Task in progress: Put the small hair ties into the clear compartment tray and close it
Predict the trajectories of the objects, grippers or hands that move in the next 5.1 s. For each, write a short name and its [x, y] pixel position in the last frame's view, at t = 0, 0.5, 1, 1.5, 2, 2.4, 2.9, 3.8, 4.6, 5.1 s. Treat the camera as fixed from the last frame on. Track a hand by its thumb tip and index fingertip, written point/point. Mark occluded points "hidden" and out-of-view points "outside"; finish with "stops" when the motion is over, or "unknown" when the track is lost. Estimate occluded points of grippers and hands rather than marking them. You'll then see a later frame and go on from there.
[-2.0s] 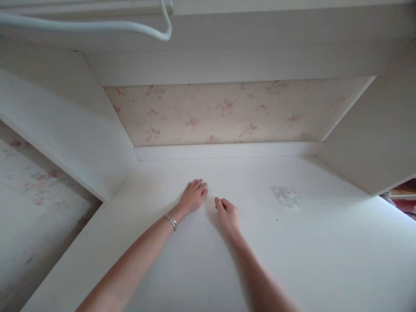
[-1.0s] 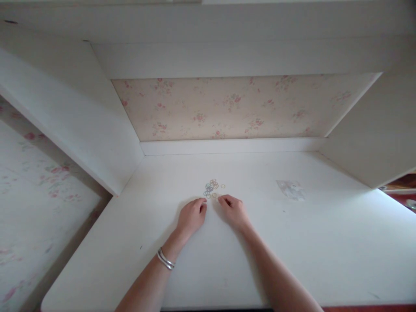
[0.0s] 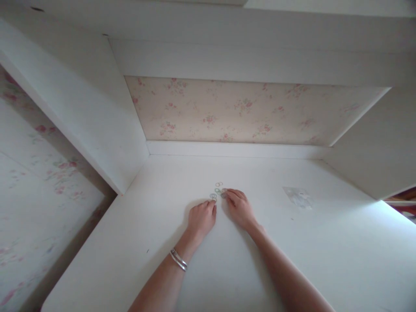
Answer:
yellow hair tie: hidden [232, 201] [232, 201] [236, 204] [216, 215] [216, 214] [216, 214] hidden hidden hidden
left hand: [215, 207]/[216, 202] [216, 207]/[216, 208] [216, 212]/[218, 213] [210, 204]/[210, 204] [210, 201]/[210, 202] [210, 201]/[211, 203] [215, 203]/[216, 206] [226, 203]/[227, 205] [217, 215]/[219, 216] [217, 215]/[219, 217]
right hand: [229, 198]/[223, 192] [237, 206]/[233, 204] [237, 207]/[233, 207] [238, 206]/[234, 209] [222, 214]/[218, 217] [219, 216]/[215, 219] [243, 196]/[240, 197] [243, 195]/[239, 196] [239, 196]/[237, 197] [237, 200]/[235, 191]

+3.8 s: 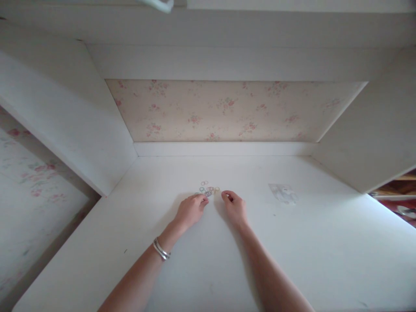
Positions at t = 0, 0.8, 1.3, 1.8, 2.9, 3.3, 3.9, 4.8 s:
yellow hair tie: [218, 190] [218, 190] [217, 189] [221, 193] [204, 206] [195, 213] hidden hidden
left hand: [207, 201]/[208, 203] [196, 213]/[199, 214] [197, 213]/[200, 215] [194, 208]/[197, 210] [190, 204]/[194, 204] [191, 204]/[193, 204] [213, 195]/[214, 195] [203, 192]/[204, 193]
right hand: [224, 193]/[222, 194] [221, 194]/[220, 195] [219, 198]/[218, 189] [222, 198]/[220, 198] [200, 213]/[196, 216] [218, 195]/[216, 196] [229, 189]/[225, 190] [227, 189]/[224, 190]

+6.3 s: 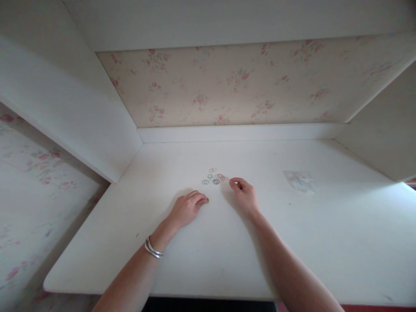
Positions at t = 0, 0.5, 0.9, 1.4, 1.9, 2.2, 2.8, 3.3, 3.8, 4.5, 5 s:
blue hair tie: [205, 182] [205, 182] [208, 186] [211, 192] [214, 199] stops
blue hair tie: hidden hidden hidden [204, 181] [204, 181] [204, 181] [204, 181] [208, 189] [214, 198] [214, 198] hidden
left hand: [205, 200]/[207, 202] [198, 187]/[198, 189] [196, 188]/[199, 190] [197, 189]/[200, 191] [198, 188]/[199, 190] [199, 188]/[200, 190] [203, 185]/[204, 185] [205, 185]/[207, 187] [214, 197]/[215, 199] [200, 185]/[202, 186] [199, 185]/[201, 185]
right hand: [232, 181]/[229, 182] [218, 188]/[215, 189] [206, 183]/[207, 187] [216, 190]/[214, 191] [219, 200]/[214, 201] [220, 201]/[215, 203] [220, 195]/[217, 197] [225, 188]/[222, 190] [225, 188]/[221, 190] [220, 193]/[218, 183] [223, 190]/[220, 188]

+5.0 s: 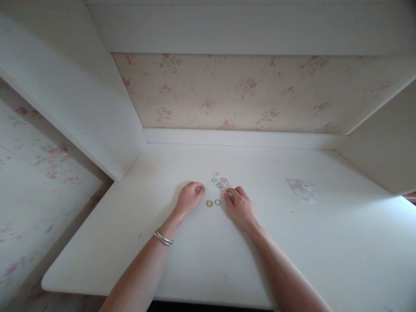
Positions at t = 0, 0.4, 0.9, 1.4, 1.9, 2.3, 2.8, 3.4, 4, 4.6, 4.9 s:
left hand: [204, 188]/[205, 188] [204, 187]/[205, 188] [204, 188]/[205, 188] [204, 188]/[205, 188] [204, 188]/[205, 188] [204, 188]/[205, 188] [204, 188]/[205, 188] [212, 188]/[213, 188] [222, 191]/[224, 193] [217, 203]/[220, 208] [215, 195]/[216, 197]
right hand: [227, 194]/[224, 192] [222, 194]/[219, 190] [225, 194]/[223, 196] [230, 190]/[227, 190] [224, 196]/[222, 200] [221, 203]/[217, 205] [219, 206]/[216, 207] [240, 186]/[237, 188] [239, 187]/[235, 189] [238, 188]/[234, 189] [234, 195]/[230, 194]

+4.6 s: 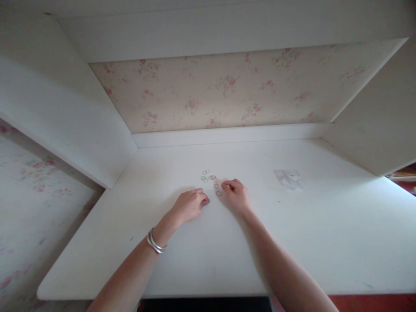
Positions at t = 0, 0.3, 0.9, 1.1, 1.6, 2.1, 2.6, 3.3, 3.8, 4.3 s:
purple hair tie: [219, 193] [218, 194] [217, 195] [208, 199] [205, 201] [206, 201] hidden hidden hidden hidden
purple hair tie: [216, 185] [216, 185] [216, 185] [216, 185] [216, 185] [216, 185] [212, 187] [208, 201] stops
left hand: [205, 201]/[208, 205] [201, 194]/[203, 195] [189, 191]/[191, 190] [189, 191]/[192, 190] [189, 190]/[192, 190] [202, 191]/[204, 191] [213, 187]/[213, 190] [206, 200]/[209, 202] [207, 201]/[209, 204] [187, 185]/[186, 187]
right hand: [224, 185]/[221, 186] [220, 191]/[218, 191] [218, 196]/[215, 198] [210, 199]/[207, 200] [207, 202]/[204, 204] [229, 180]/[226, 181] [229, 181]/[225, 182] [227, 182]/[224, 183] stops

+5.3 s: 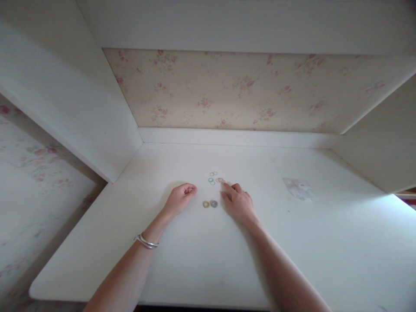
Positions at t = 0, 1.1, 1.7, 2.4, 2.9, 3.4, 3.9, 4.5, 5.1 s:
pink hair tie: [221, 180] [221, 203] stops
pink hair tie: hidden [218, 190] [218, 190] [220, 191] [223, 203] [222, 202] hidden hidden hidden
pink hair tie: hidden [221, 183] [221, 183] hidden hidden hidden [224, 190] [222, 203] [221, 203]
left hand: [197, 189]/[197, 191] [197, 189]/[197, 191] [214, 193]/[215, 195] [223, 194]/[224, 196] [224, 202]/[223, 205] [201, 197]/[200, 198] [197, 197]/[198, 199] stops
right hand: [225, 193]/[224, 185] [224, 203]/[221, 205] [233, 189]/[230, 191] [234, 191]/[229, 192] [234, 191]/[230, 193] [231, 192]/[227, 191] [228, 194]/[224, 195] [227, 203]/[222, 205] [227, 203]/[222, 205]

